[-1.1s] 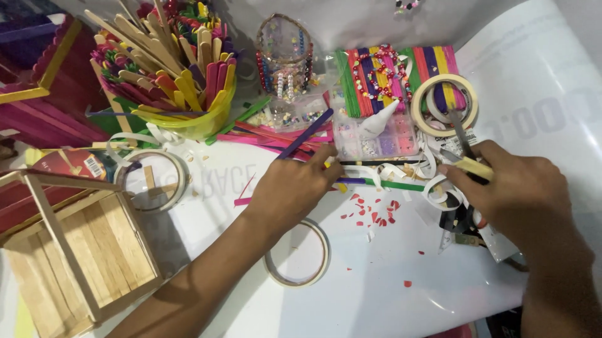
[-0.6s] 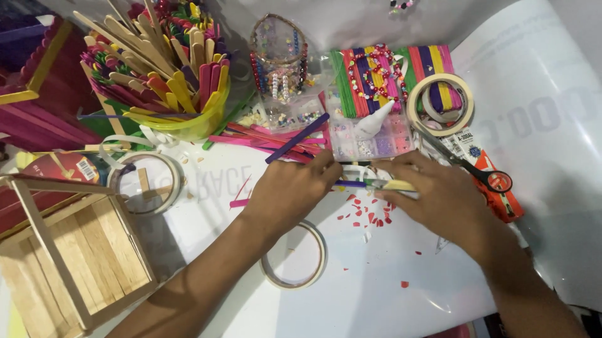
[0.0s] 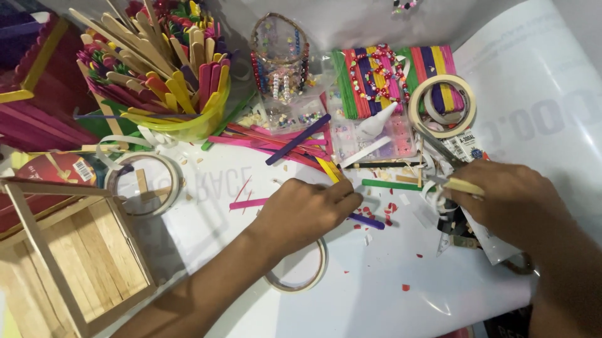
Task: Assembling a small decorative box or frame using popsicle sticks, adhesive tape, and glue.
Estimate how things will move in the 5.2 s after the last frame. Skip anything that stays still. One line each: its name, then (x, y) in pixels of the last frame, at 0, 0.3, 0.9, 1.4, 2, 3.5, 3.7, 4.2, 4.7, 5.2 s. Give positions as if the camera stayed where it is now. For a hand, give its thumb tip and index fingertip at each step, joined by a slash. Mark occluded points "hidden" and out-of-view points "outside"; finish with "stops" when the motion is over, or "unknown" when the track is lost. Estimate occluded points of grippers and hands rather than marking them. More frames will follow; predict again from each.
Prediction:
cream-handled craft knife: (461, 186) (405, 175) (434, 172) (460, 124) (442, 199) (434, 222) (469, 201) (464, 199) (464, 201) (415, 181)
purple popsicle stick with tape: (362, 220) (353, 221) (344, 214) (349, 216) (351, 220) (358, 230) (357, 224) (354, 219) (347, 218) (344, 216)
black pencil: (382, 164) (382, 164) (388, 171) (424, 92) (417, 143) stops
curled white tape backing strips: (431, 188) (431, 188) (431, 188) (431, 188) (431, 188) (389, 211) stops
left hand: (327, 197)/(341, 201) (319, 202)/(324, 210) (321, 199)/(325, 199) (314, 201)/(326, 201) (322, 205)/(328, 207) (327, 212)/(341, 211) (328, 208)/(340, 205) (348, 214)/(345, 197) (343, 212)/(335, 200) (333, 210)/(332, 198)
right hand: (449, 193)/(456, 184) (408, 189)/(395, 171) (439, 181)/(417, 168) (454, 126)/(455, 114) (441, 211)/(434, 193) (407, 239)/(402, 211) (444, 213)/(441, 181) (448, 209)/(449, 189) (442, 209)/(434, 193) (423, 187)/(406, 164)

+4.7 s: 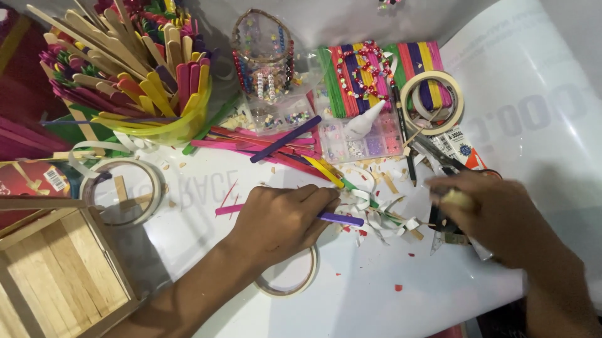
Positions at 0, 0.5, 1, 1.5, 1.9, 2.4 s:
cream-handled craft knife: (455, 198) (405, 179) (383, 189) (393, 212) (297, 278) (299, 210)
purple popsicle stick with tape: (339, 219) (335, 217) (334, 216) (230, 193) outside (218, 268)
pink popsicle stick: (233, 209) (233, 209) (233, 209) (233, 209) (233, 209) (273, 207)
curled white tape backing strips: (381, 214) (381, 214) (381, 214) (353, 222) (384, 220) hidden
left hand: (333, 213)/(326, 201) (324, 212)/(323, 199) (320, 212)/(317, 201) (285, 188)/(283, 176) (290, 328)/(274, 316) (246, 278)/(252, 261)
right hand: (433, 206)/(425, 190) (414, 184)/(396, 161) (389, 191)/(367, 170) (375, 216)/(361, 193) (295, 276)/(280, 238) (320, 208)/(302, 197)

